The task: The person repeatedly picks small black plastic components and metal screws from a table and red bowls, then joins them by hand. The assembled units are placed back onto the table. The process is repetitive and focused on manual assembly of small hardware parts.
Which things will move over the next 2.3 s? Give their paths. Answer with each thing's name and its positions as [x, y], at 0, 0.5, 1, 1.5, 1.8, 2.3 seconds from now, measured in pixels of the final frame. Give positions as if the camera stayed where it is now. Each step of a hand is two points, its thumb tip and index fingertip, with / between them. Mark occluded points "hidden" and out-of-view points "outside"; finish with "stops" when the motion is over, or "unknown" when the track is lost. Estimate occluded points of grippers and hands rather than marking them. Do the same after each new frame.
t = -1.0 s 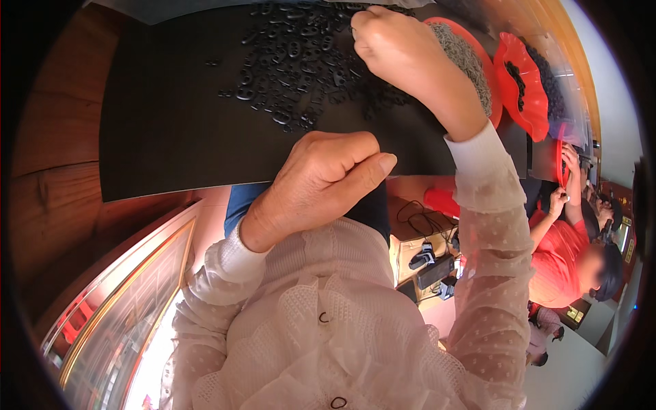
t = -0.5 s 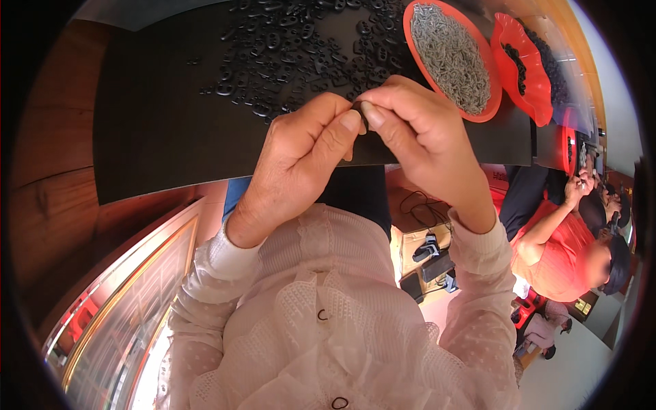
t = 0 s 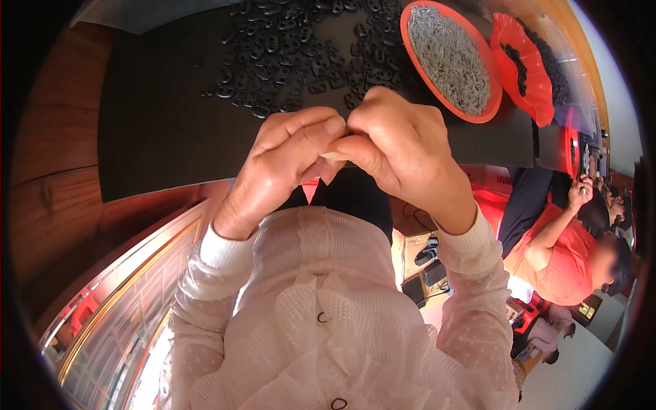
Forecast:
left hand: [334, 121]/[330, 156] [342, 149]/[340, 157] [341, 147]/[347, 152] [339, 148]/[341, 152] [339, 148]/[341, 152] [337, 129]/[344, 142]
right hand: [330, 148]/[351, 130] [352, 143]/[370, 136] [390, 119]/[393, 111] [434, 39]/[443, 44] [441, 42]/[444, 46] [453, 47]/[459, 50]

